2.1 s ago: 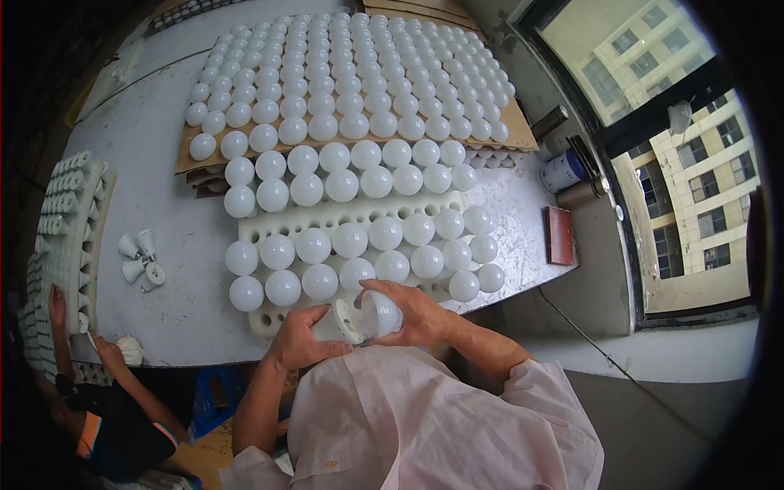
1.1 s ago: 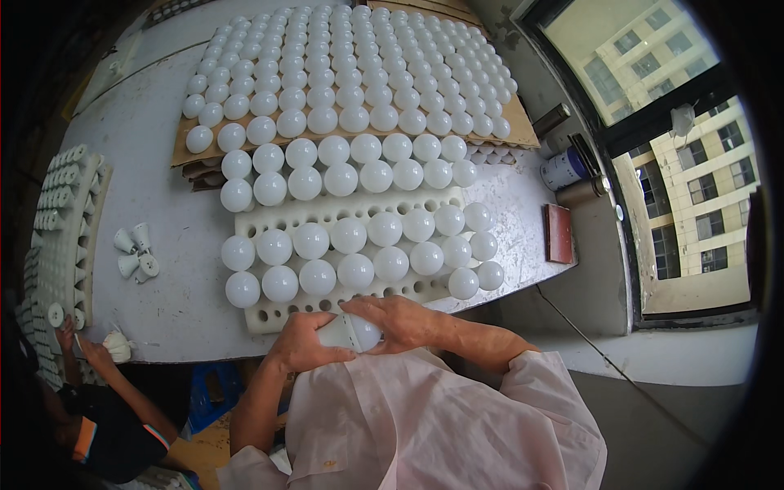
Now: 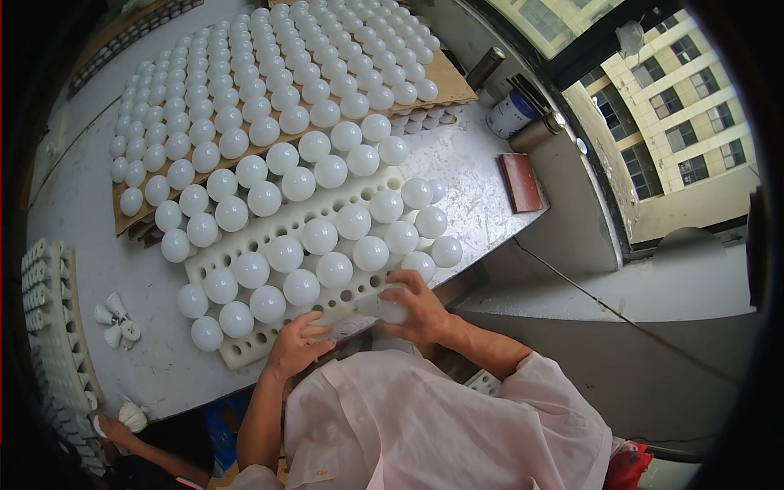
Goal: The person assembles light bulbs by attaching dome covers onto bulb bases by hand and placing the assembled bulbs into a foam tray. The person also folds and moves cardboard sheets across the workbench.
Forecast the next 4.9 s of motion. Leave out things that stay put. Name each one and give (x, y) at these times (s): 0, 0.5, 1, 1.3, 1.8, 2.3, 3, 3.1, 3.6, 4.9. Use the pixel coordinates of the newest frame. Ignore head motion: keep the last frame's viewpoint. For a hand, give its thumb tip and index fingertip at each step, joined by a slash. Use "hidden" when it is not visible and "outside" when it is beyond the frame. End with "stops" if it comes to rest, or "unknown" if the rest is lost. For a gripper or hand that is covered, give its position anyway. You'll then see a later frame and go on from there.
white bulb dome cover: (393, 305) (382, 286) stops
white bulb dome cover: (436, 190) (436, 190) (486, 197) (509, 240) (365, 279) (338, 313) (324, 346) (321, 348) (317, 358) (339, 356)
white bulb base: (130, 332) (130, 332) (130, 332) (136, 335) (153, 342) (284, 357) (295, 361) (293, 361) (293, 367) (317, 361)
left hand: (333, 345)/(327, 323) (310, 358)/(306, 346) (160, 357)/(149, 351) (145, 346)/(133, 335) (167, 346)/(151, 342) (303, 379)/(291, 344) (316, 383)/(304, 346) (314, 384)/(302, 348) (318, 387)/(305, 353) (322, 360)/(321, 350)
right hand: (383, 325)/(376, 298) (439, 199)/(445, 180) (485, 194)/(488, 187) (521, 235)/(514, 225) (398, 292)/(362, 237) (355, 341)/(320, 285) (335, 367)/(306, 329) (334, 368)/(303, 331) (337, 377)/(297, 335) (344, 368)/(325, 343)

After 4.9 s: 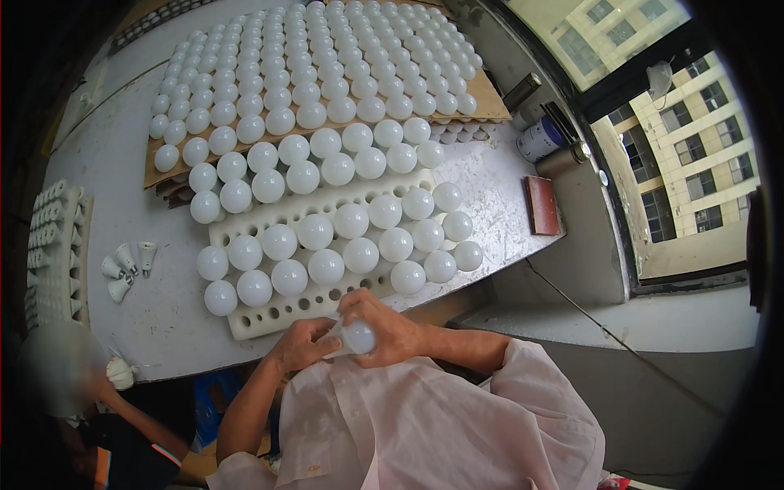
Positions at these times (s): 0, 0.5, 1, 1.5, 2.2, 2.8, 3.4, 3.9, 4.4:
white bulb dome cover: (359, 336) (378, 286) stops
white bulb dome cover: (466, 104) (466, 104) (461, 97) (504, 136) (335, 340) (340, 296) (346, 304) (333, 320) (333, 325)
white bulb base: hidden hidden hidden (134, 309) (150, 284) (277, 324) (311, 321) (303, 325) (303, 328)
left hand: (338, 339)/(337, 332) (308, 323)/(306, 315) (278, 357)/(275, 352) (227, 347)/(220, 342) (158, 293)/(143, 285) (297, 351)/(293, 319) (332, 350)/(321, 316) (333, 343)/(319, 319) (325, 323)/(326, 318)
right hand: (360, 350)/(348, 320) (397, 280)/(387, 259) (455, 104)/(472, 95) (513, 137)/(505, 128) (351, 398)/(319, 298) (347, 331)/(325, 264) (354, 334)/(321, 288) (339, 341)/(307, 304) (329, 340)/(303, 311)

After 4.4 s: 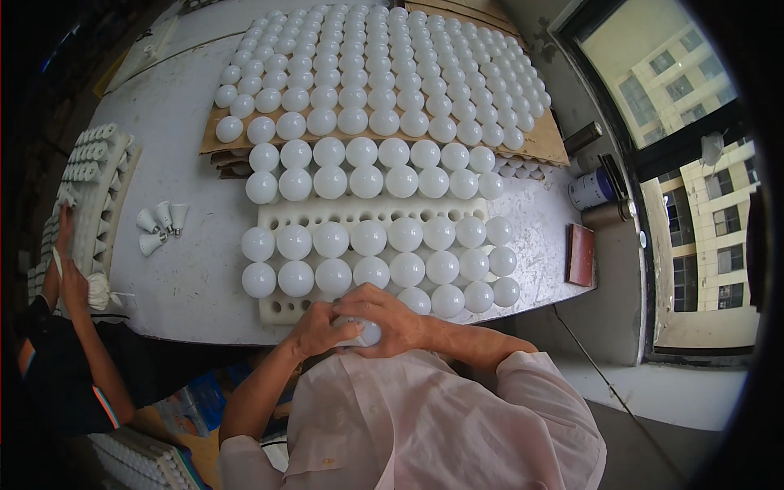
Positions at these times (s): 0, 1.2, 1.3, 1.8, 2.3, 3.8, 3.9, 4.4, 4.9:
white bulb dome cover: (366, 332) (375, 307) stops
white bulb dome cover: (513, 138) (513, 138) (513, 138) (513, 138) (528, 150) (353, 337) (352, 336) (353, 338) (354, 351)
white bulb base: (179, 216) (178, 222) (191, 217) (190, 282) (249, 328) (326, 339) (324, 338) (324, 337) (328, 345)
left hand: (359, 328)/(358, 323) (194, 230)/(177, 218) (200, 226)/(183, 215) (193, 282)/(190, 274) (254, 347)/(251, 319) (345, 361)/(340, 336) (343, 361)/(337, 336) (348, 348)/(346, 329) (349, 353)/(349, 339)
right hand: (357, 345)/(341, 312) (399, 311)/(398, 308) (420, 304)/(422, 299) (508, 164)/(524, 150) (526, 152)/(526, 141) (353, 362)/(336, 309) (353, 360)/(335, 310) (352, 351)/(327, 321) (345, 358)/(327, 334)

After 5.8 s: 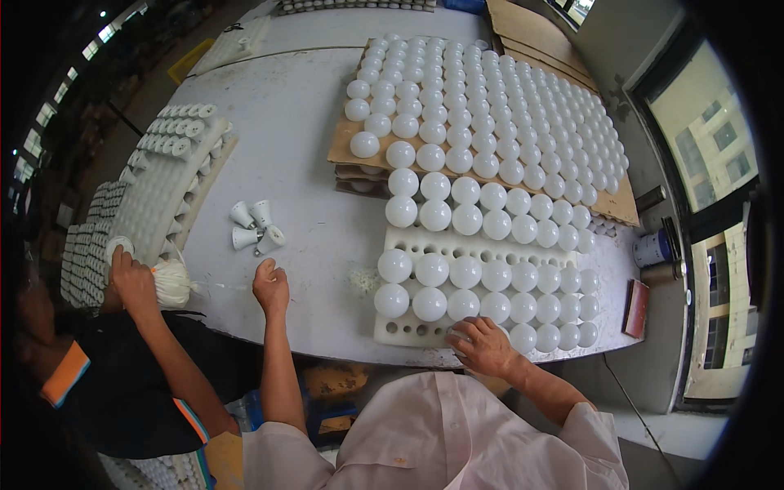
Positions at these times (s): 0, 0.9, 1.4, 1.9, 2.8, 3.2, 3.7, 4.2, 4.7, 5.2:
white bulb dome cover: (588, 195) (583, 194) (598, 227) (514, 328) (481, 348) (481, 345) (477, 333) (423, 334) (438, 335) (438, 335)
white bulb base: (271, 239) (286, 323) (412, 328) (476, 338) (462, 346) (464, 343) (457, 332) hidden hidden hidden
white bulb base: hidden hidden hidden hidden (363, 280) (363, 280) (363, 280) (363, 280) (312, 229) (388, 286)
left hand: (286, 267)/(277, 259) (289, 325)/(287, 316) (414, 346)/(413, 320) (468, 365)/(475, 332) (471, 370)/(460, 341) (476, 355)/(463, 336) (474, 336)/(461, 325) (285, 276)/(272, 268) (279, 255)/(265, 241) (280, 301)/(273, 294)
right hand: (464, 358)/(452, 340) (575, 204)/(590, 184) (595, 237)/(598, 209) (502, 363)/(503, 308) (473, 371)/(467, 327) (471, 362)/(468, 324) (468, 345)/(467, 320) (431, 354)/(412, 338) (534, 292)/(538, 274) (566, 202)/(576, 182)

